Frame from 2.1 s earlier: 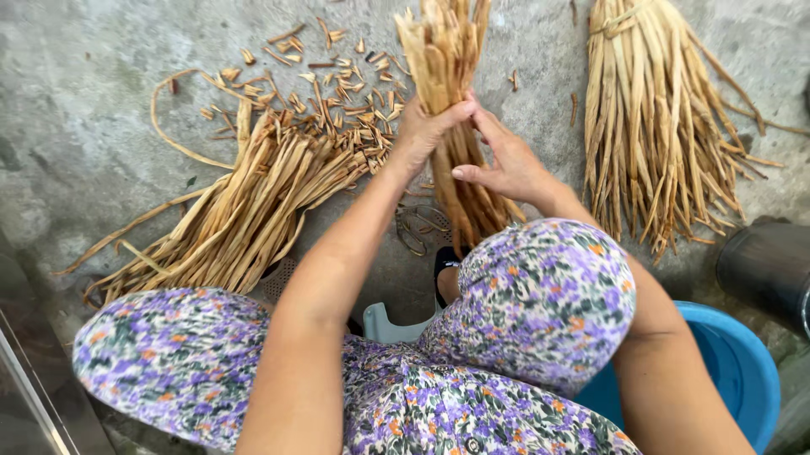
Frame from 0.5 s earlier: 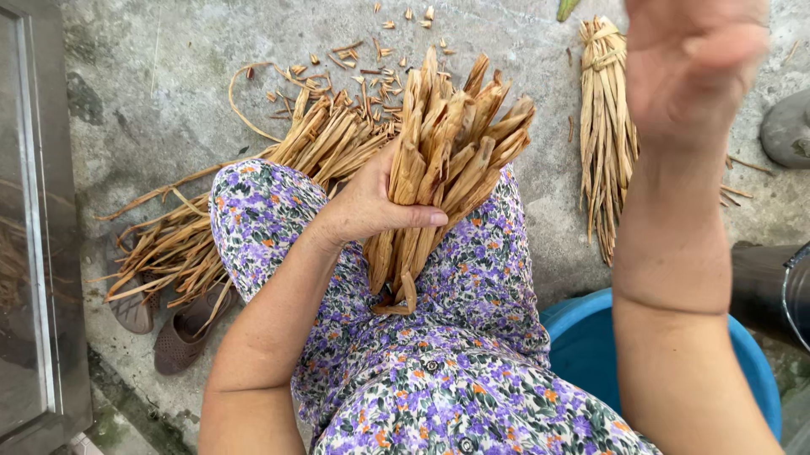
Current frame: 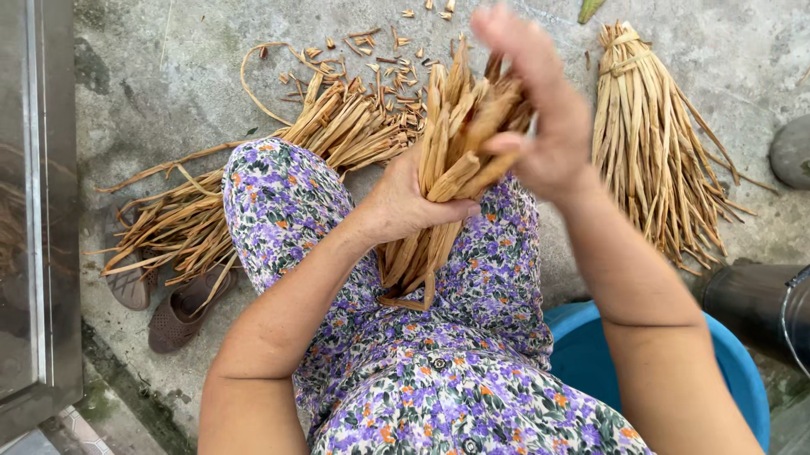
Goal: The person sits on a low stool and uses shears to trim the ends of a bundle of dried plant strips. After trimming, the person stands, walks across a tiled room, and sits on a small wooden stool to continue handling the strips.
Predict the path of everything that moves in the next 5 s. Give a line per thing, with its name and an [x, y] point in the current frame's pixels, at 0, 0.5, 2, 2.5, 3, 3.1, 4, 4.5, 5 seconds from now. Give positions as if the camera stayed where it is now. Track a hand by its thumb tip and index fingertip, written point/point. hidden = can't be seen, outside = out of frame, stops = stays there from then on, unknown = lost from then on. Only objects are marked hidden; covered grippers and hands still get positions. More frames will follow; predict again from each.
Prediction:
untied bundle of dried plant strips: [449, 171] [455, 181] [377, 127] [344, 84] [297, 112] [270, 145] [302, 190] [299, 186] [259, 177]
left hand: [476, 212]/[470, 150] [476, 225]/[464, 131] unknown
right hand: [500, 147]/[514, 28] [614, 97]/outside [354, 148]/[358, 102] [338, 123]/[347, 43] [291, 168]/[282, 101] [280, 185]/[271, 119] [259, 251]/[257, 246] [302, 269]/[269, 262] [426, 215]/[429, 199]

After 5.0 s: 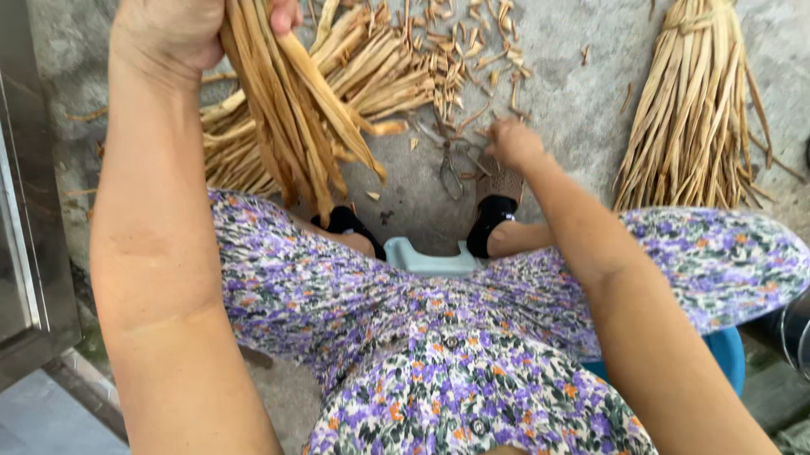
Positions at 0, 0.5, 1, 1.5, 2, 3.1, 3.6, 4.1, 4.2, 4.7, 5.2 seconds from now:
untied bundle of dried plant strips: [344, 68] [284, 38] [264, 7] [349, 1] outside outside outside outside outside outside outside
metal shears: [452, 152] [451, 142] [555, 70] outside outside outside outside outside outside outside outside
right hand: [484, 149]/[490, 129] [456, 167]/[461, 121] [529, 79]/[541, 50] [549, 23]/outside outside outside outside outside outside outside outside

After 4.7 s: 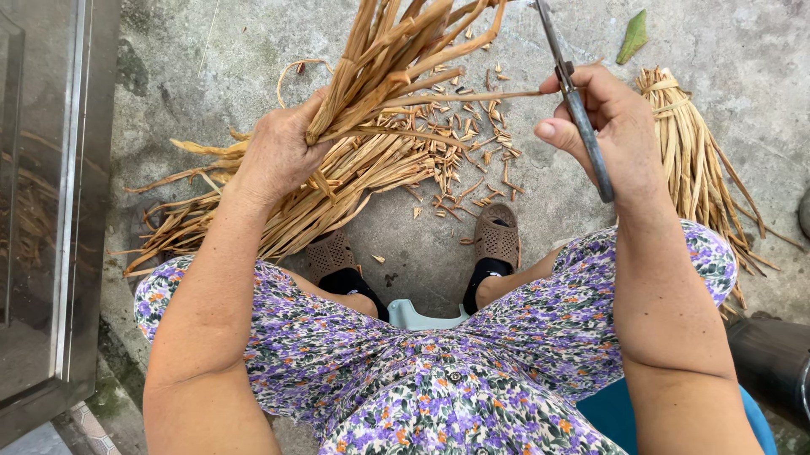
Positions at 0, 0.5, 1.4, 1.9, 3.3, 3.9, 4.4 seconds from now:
untied bundle of dried plant strips: [332, 119] [341, 122] [338, 108] [337, 106] [341, 114] [354, 125] [335, 117]
metal shears: [571, 95] [586, 88] [557, 103] [580, 89] [584, 97] [605, 77] [555, 109]
left hand: [336, 139]/[335, 82] [342, 146]/[351, 89] [339, 121]/[344, 65] [339, 113]/[342, 60] [343, 127]/[349, 79] [359, 145]/[366, 108] [350, 129]/[344, 125]
right hand: [534, 128]/[551, 91] [546, 122]/[562, 83] [529, 145]/[548, 99] [545, 133]/[568, 86] [557, 141]/[566, 98] [570, 95]/[575, 81] [537, 155]/[534, 112]

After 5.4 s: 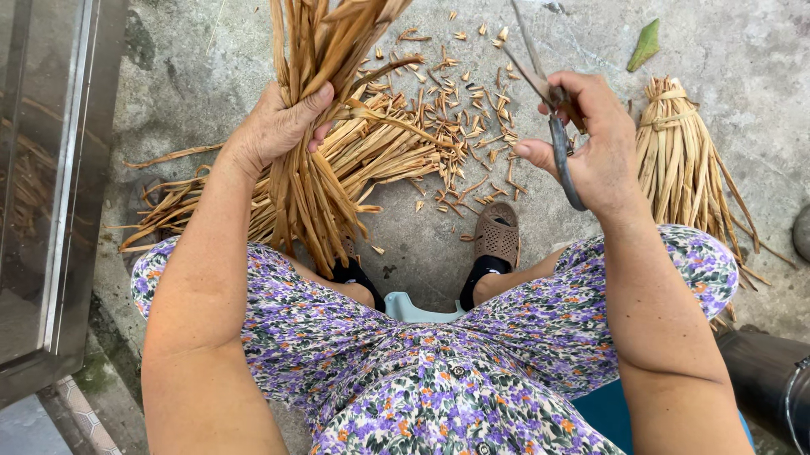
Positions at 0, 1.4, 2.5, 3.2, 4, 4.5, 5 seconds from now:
untied bundle of dried plant strips: [306, 120] [307, 131] [309, 134] [313, 130] [323, 147] [319, 157] [342, 160]
metal shears: [554, 107] [498, 121] [492, 126] [494, 132] [502, 138] [509, 138] [502, 150]
left hand: [336, 87]/[334, 102] [342, 103]/[349, 85] [340, 121]/[352, 84] [348, 130]/[360, 101] [345, 174]/[340, 161] [340, 183]/[370, 151] [355, 193]/[381, 170]
right hand: [511, 148]/[553, 83] [468, 159]/[489, 113] [469, 161]/[478, 135] [472, 165]/[478, 141] [482, 167]/[486, 145] [488, 170]/[490, 138] [477, 184]/[482, 143]

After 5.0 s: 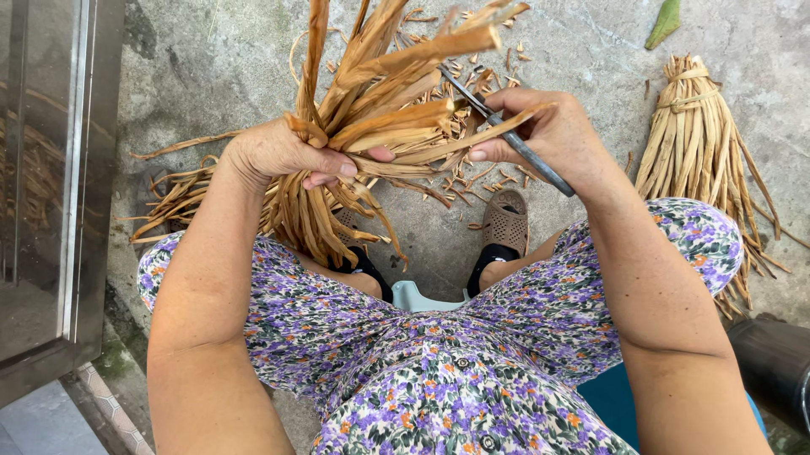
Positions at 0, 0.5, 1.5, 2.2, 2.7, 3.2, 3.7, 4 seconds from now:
untied bundle of dried plant strips: [334, 136] [307, 117] [338, 122] [332, 119] [348, 129] [347, 130] [323, 113] [308, 118]
metal shears: [499, 124] [565, 91] [524, 95] [525, 101] [530, 92] [537, 95] [611, 59] [588, 63]
left hand: [347, 171]/[374, 147] [338, 143]/[358, 100] [359, 154]/[358, 141] [348, 144]/[343, 131] [349, 151]/[359, 124] [351, 150]/[361, 123] [354, 113]/[348, 107] [338, 95]/[348, 75]
right hand: [472, 159]/[478, 117] [535, 132]/[541, 88] [500, 141]/[515, 80] [502, 137]/[514, 100] [504, 140]/[530, 75] [511, 140]/[539, 84] [564, 58]/[576, 42] [545, 81]/[560, 53]

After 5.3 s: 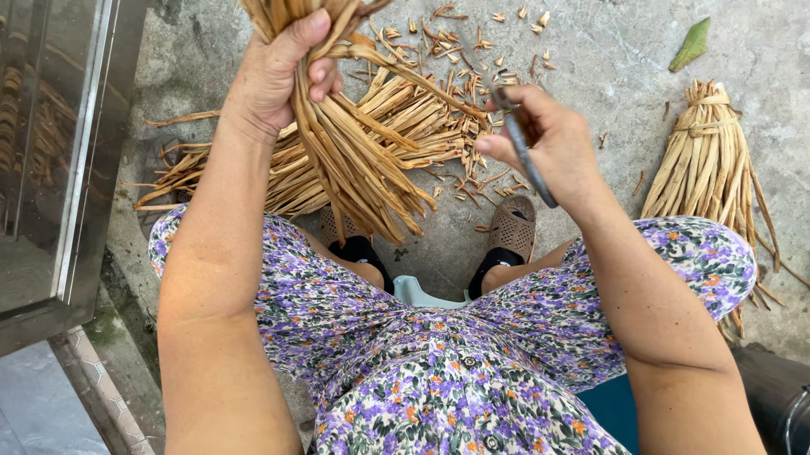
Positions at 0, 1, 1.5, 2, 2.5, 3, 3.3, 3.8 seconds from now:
untied bundle of dried plant strips: [329, 101] [359, 109] [328, 103] [323, 123] [312, 111] [304, 90] [329, 90] [361, 87]
metal shears: [513, 124] [486, 114] [463, 152] [458, 109] [520, 80] [507, 106] [491, 93] [521, 67]
left hand: [321, 20]/[333, 26] [373, 20]/[379, 37] outside/[293, 26] [275, 6]/[306, 36] [275, 6]/[298, 36] outside/[266, 16] outside/[314, 2] outside
right hand: [479, 142]/[496, 109] [458, 136]/[474, 112] [452, 180]/[450, 159] [456, 115]/[439, 123] [485, 91]/[497, 72] [491, 115]/[479, 111] [477, 109]/[466, 98] [496, 78]/[498, 61]

